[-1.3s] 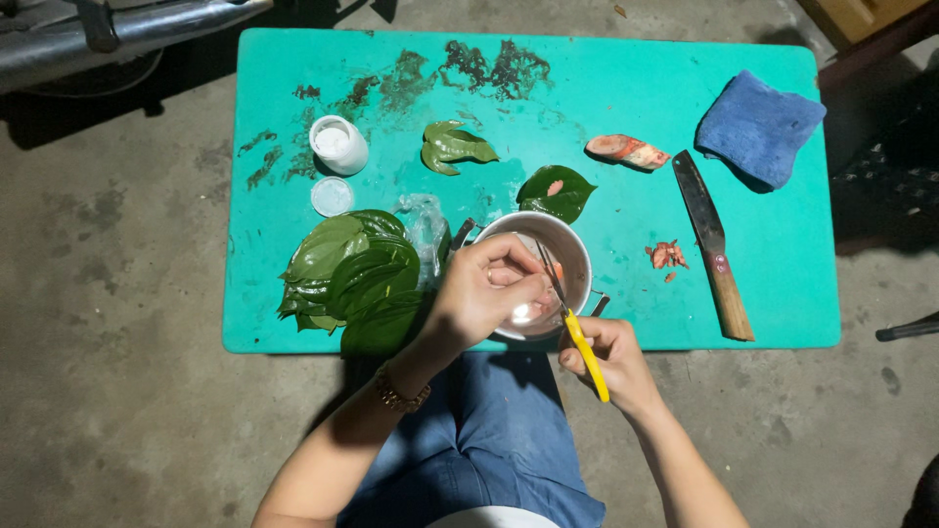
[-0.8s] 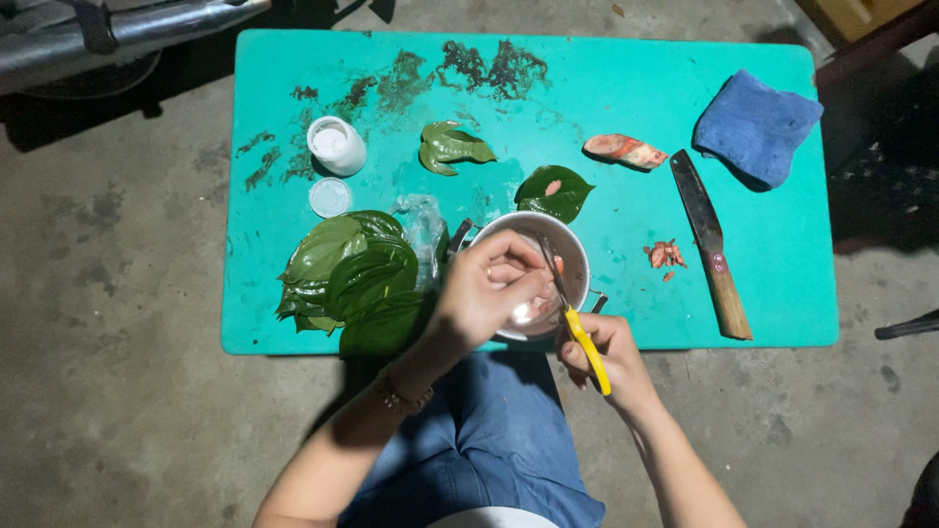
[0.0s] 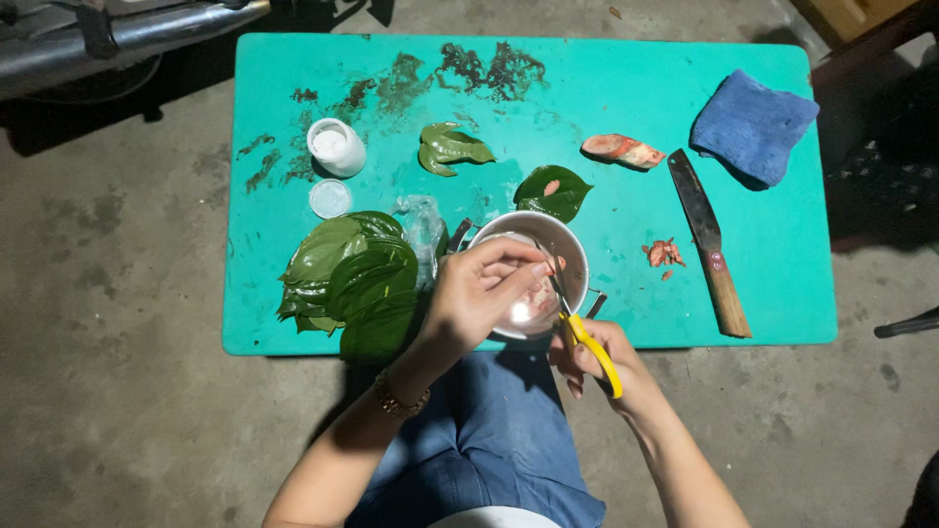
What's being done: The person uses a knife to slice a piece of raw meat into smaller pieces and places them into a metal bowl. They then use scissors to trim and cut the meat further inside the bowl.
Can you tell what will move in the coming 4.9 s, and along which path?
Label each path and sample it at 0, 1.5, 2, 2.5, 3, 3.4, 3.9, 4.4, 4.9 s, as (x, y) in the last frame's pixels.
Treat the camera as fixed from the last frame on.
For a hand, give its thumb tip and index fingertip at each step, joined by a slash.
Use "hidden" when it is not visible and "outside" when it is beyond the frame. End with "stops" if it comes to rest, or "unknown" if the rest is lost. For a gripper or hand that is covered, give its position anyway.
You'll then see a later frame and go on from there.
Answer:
yellow-handled scissors: (572, 320) (566, 316) (568, 313) (577, 324) (622, 251) (623, 253) (631, 261) (601, 257) (554, 307)
small pink meat piece: (558, 264) (553, 272) (554, 268) (517, 250) (551, 266) (553, 267) (555, 268) (538, 252) (537, 231)
left hand: (539, 276)/(544, 262) (535, 274)/(530, 264) (536, 266)/(522, 255) (518, 258)/(511, 240) (533, 274)/(543, 254) (537, 277)/(543, 258) (538, 277)/(547, 263) (519, 261)/(529, 238) (524, 242)/(534, 218)
right hand: (579, 350)/(557, 352) (576, 350)/(564, 356) (573, 341)/(563, 349) (572, 356)/(556, 343) (555, 278)/(560, 253) (555, 279)/(564, 254) (557, 281)/(573, 257) (561, 285)/(548, 275) (534, 339)/(521, 330)

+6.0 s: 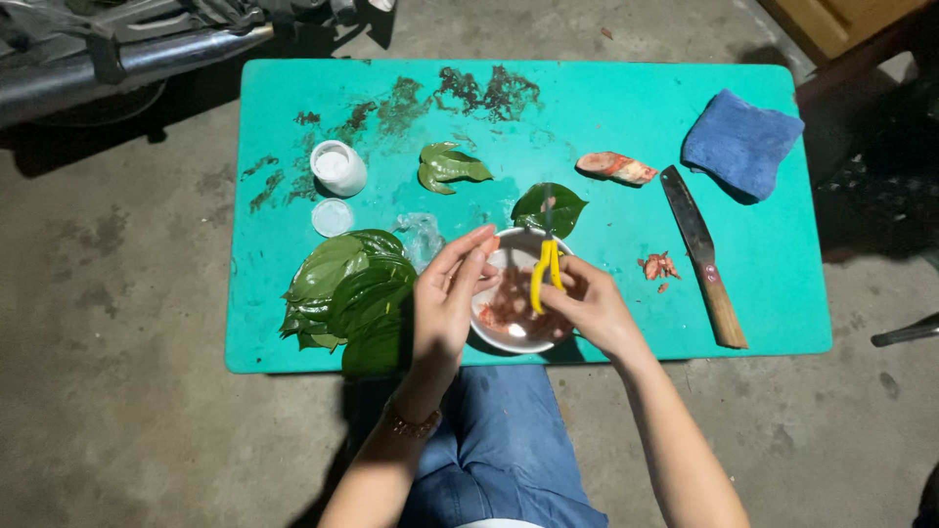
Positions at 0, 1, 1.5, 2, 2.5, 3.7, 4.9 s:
yellow-handled scissors: (549, 246) (549, 318) (547, 314) (549, 313) (547, 311) (561, 329) (630, 232)
small pink meat piece: (490, 241) (533, 269) (529, 268) (528, 269) (527, 267) (546, 280) (552, 249)
left hand: (480, 255)/(489, 231) (528, 284)/(530, 256) (525, 282)/(527, 261) (525, 284)/(526, 261) (527, 294)/(514, 261) (529, 292)/(531, 275) (536, 260)/(531, 254)
right hand: (544, 286)/(543, 279) (557, 358)/(522, 326) (555, 356)/(530, 348) (557, 352)/(536, 352) (559, 350)/(535, 349) (565, 372)/(548, 367) (570, 273)/(574, 248)

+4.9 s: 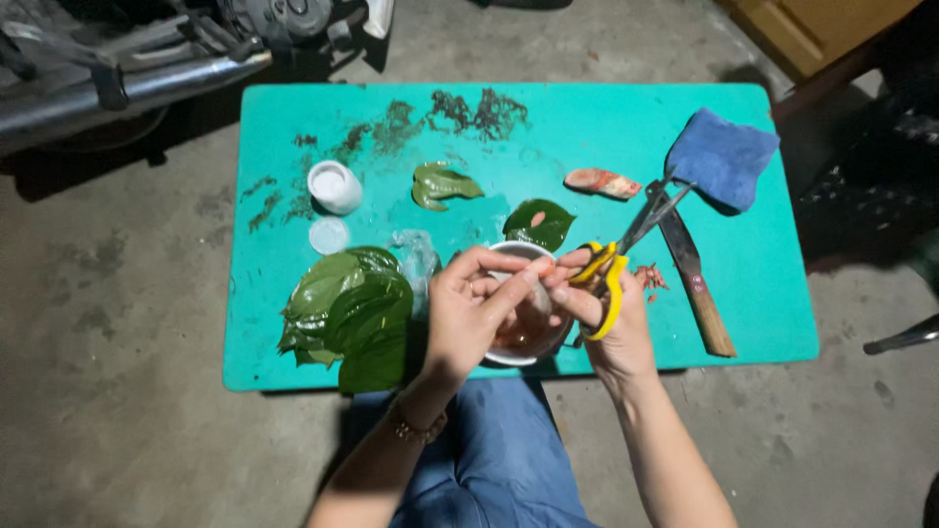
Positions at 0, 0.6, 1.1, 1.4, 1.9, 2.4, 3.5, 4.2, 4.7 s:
yellow-handled scissors: (616, 251) (611, 246) (577, 275) (560, 315) (559, 309) (558, 307) (575, 324) (575, 319) (582, 314)
small pink meat piece: (543, 267) (547, 275) (523, 256) (536, 254) (545, 266) (542, 265) (549, 270) (547, 268) (535, 262)
left hand: (528, 277)/(523, 272) (526, 284)/(522, 281) (504, 261)/(512, 250) (522, 267)/(521, 253) (536, 284)/(540, 256) (536, 280)/(536, 254) (530, 275)/(542, 256) (535, 271)/(538, 259) (519, 262)/(521, 250)
right hand: (560, 290)/(564, 266) (554, 283)/(562, 256) (560, 299)/(535, 303) (550, 352)/(535, 348) (564, 344)/(528, 347) (558, 343)/(533, 346) (583, 361)/(560, 359) (593, 351)/(571, 360) (582, 351)/(558, 341)

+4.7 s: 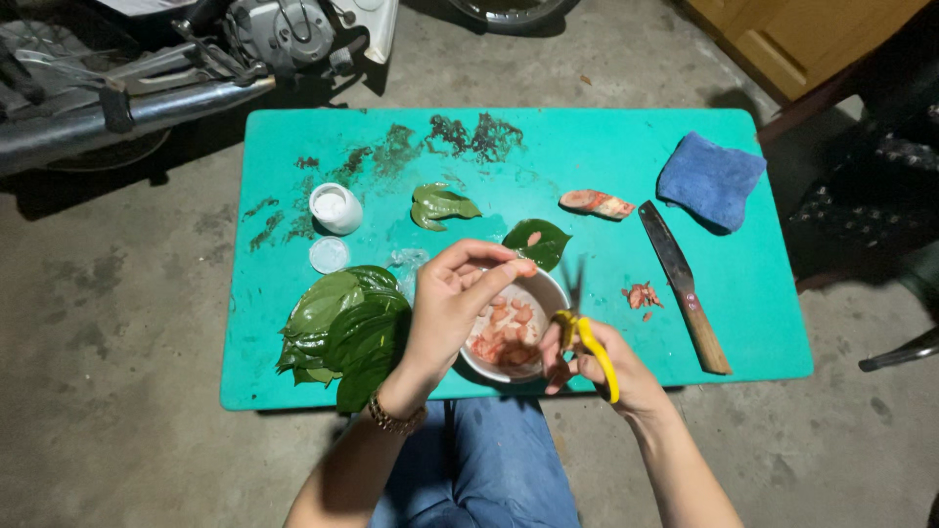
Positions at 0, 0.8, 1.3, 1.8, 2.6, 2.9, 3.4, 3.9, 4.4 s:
yellow-handled scissors: (574, 320) (613, 258) (613, 250) (560, 284) (579, 283) (619, 311) (621, 325) (631, 334) (581, 342)
small pink meat piece: (527, 268) (541, 280) (543, 287) (505, 268) (511, 235) (533, 238) stops
left hand: (511, 269)/(513, 257) (522, 288)/(519, 280) (528, 289)/(529, 285) (490, 267)/(499, 264) (515, 234)/(505, 228) (528, 232)/(531, 228) (528, 246)/(533, 239) (523, 313)/(533, 298) (521, 322)/(519, 314)
right hand: (574, 356)/(551, 346) (550, 290)/(560, 263) (557, 292)/(564, 270) (534, 306)/(536, 287) (551, 315)/(560, 293) (580, 338)/(586, 323) (583, 352)/(587, 338) (590, 363)/(592, 347) (572, 375)/(555, 369)

